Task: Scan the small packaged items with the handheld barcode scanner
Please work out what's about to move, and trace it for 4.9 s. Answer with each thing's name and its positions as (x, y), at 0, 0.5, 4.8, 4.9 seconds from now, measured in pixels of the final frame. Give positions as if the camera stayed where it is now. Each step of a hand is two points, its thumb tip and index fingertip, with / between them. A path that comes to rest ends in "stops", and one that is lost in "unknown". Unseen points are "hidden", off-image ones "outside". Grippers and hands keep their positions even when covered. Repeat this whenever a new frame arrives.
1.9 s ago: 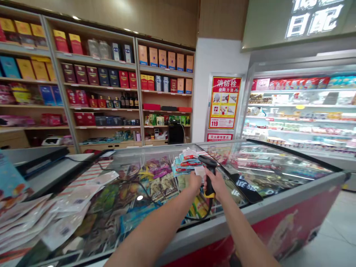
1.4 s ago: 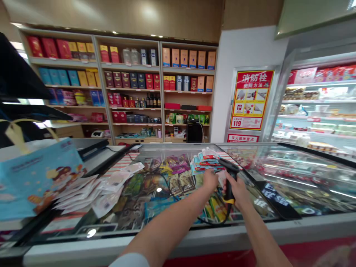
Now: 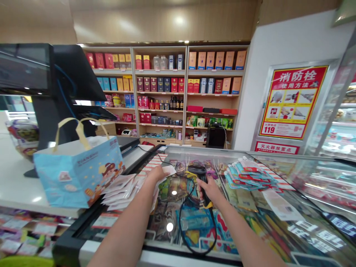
small white snack packet: (169, 171) (173, 177) (267, 206) (267, 206)
right hand: (195, 178)/(199, 183) (194, 180)/(198, 184) (198, 182)/(201, 190) (197, 183)/(200, 190)

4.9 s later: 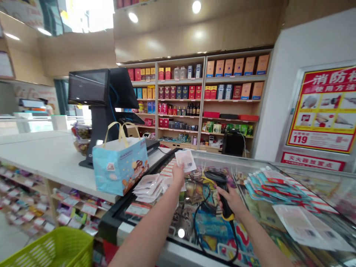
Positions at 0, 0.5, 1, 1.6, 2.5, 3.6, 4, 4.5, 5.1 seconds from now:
black and yellow barcode scanner: (222, 191) (221, 192) (219, 193) (235, 193) (326, 228) (223, 181) (221, 186) (218, 188) (217, 190)
small white snack packet: (186, 160) (196, 168) (195, 169) (213, 177) (288, 213) (291, 217) stops
left hand: (183, 164)/(183, 161) (194, 171)/(195, 169) (193, 172)/(194, 170) (212, 179)/(209, 174) (281, 220)/(273, 199) unknown
right hand: (216, 187)/(219, 194) (213, 188)/(218, 194) (213, 189)/(217, 197) (226, 185)/(231, 194) (317, 215)/(321, 224) (216, 176)/(220, 183) (215, 181)/(217, 185) (210, 186)/(214, 190) (209, 187)/(214, 195)

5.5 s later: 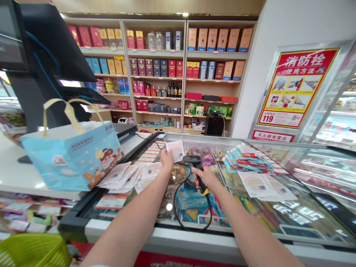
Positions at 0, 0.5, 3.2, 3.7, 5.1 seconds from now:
black and yellow barcode scanner: (197, 171) (240, 176) (199, 170) stops
small white snack packet: (175, 151) hidden (256, 186) stops
small white snack packet: hidden hidden (144, 172) (163, 143) (175, 149)
right hand: (191, 168)/(195, 174) (230, 169)/(234, 175) (190, 167)/(196, 173) (192, 167)/(192, 169) (189, 167)/(193, 171)

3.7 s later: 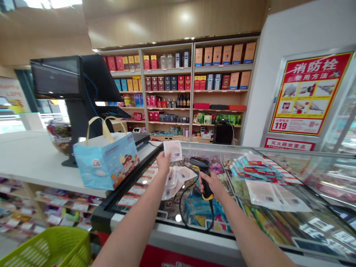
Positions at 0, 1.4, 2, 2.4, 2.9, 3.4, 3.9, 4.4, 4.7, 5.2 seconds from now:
black and yellow barcode scanner: (204, 175) (204, 175) (257, 183) (280, 193) (258, 184) (208, 173) (205, 177) stops
small white snack packet: (173, 151) (184, 156) (235, 175) (254, 192) (256, 192) stops
small white snack packet: hidden hidden hidden hidden hidden (158, 177) (164, 159) (181, 158) (182, 157) (185, 160)
left hand: (169, 154)/(169, 152) (181, 159)/(181, 159) (234, 177)/(229, 174) (246, 192)/(240, 176) (190, 165)/(187, 160) (160, 184)/(152, 177) (163, 156)/(163, 158) (176, 156)/(178, 159) (178, 157)/(180, 159) (182, 159)/(182, 157)
right hand: (199, 172)/(200, 174) (197, 172)/(200, 176) (247, 175)/(250, 181) (271, 182)/(272, 188) (249, 178)/(252, 186) (200, 168)/(204, 175) (198, 173)/(202, 178) (196, 175)/(200, 179) (195, 175)/(199, 182) (197, 173)/(201, 178)

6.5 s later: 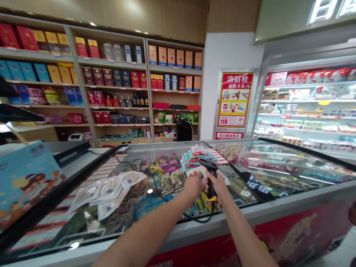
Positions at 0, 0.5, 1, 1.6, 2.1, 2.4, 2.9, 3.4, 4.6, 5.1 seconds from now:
black and yellow barcode scanner: (211, 177) (188, 176) (165, 174) (161, 173) (158, 178) (158, 179) (163, 176) (205, 173) (189, 178) (162, 175)
small white snack packet: (199, 175) (205, 179) (205, 179) (205, 179) (205, 179) (205, 179) (205, 179) hidden hidden hidden
small white snack packet: (133, 178) (133, 178) (137, 179) (140, 163) (139, 163) (140, 163) (146, 164) (193, 170) (204, 173) (204, 173)
left hand: (204, 187)/(203, 176) (139, 174)/(135, 172) (140, 167)/(133, 167) (138, 164)/(135, 163) (136, 166)/(136, 164) (136, 166)/(136, 164) (147, 166)/(144, 164) (192, 171)/(185, 164) (132, 174)/(123, 174) (95, 198)/(84, 194)
right hand: (205, 171)/(207, 175) (180, 172)/(185, 177) (158, 169)/(162, 173) (154, 171)/(159, 174) (151, 176)/(156, 182) (150, 177)/(156, 185) (156, 173)/(161, 178) (197, 168)/(201, 174) (182, 173)/(187, 179) (155, 170)/(159, 177)

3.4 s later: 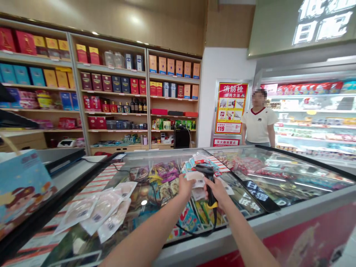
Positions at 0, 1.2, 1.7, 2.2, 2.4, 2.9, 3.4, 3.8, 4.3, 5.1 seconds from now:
black and yellow barcode scanner: (209, 182) (193, 188) (164, 185) (165, 185) (163, 187) (160, 191) (159, 193) (160, 192) (159, 194) (214, 179)
small white snack packet: (195, 179) (207, 182) (207, 182) (207, 182) (207, 182) (207, 182) (207, 182) (207, 182) (207, 182) hidden
small white snack packet: (77, 212) (77, 212) (79, 213) (135, 171) (135, 175) (134, 175) (134, 175) (135, 175) (135, 177) (198, 174)
left hand: (194, 180)/(186, 173) (132, 185)/(121, 185) (89, 214)/(76, 210) (130, 168)/(132, 167) (131, 172)/(134, 173) (129, 173)/(132, 175) (130, 172)/(133, 174) (130, 173)/(134, 174) (131, 173)/(134, 174) (197, 174)/(191, 166)
right hand: (201, 177)/(205, 183) (186, 183)/(190, 190) (157, 180)/(160, 188) (159, 181)/(162, 184) (156, 185)/(161, 189) (152, 190)/(158, 195) (151, 192)/(157, 195) (152, 191)/(157, 196) (151, 191)/(157, 196) (207, 174)/(211, 180)

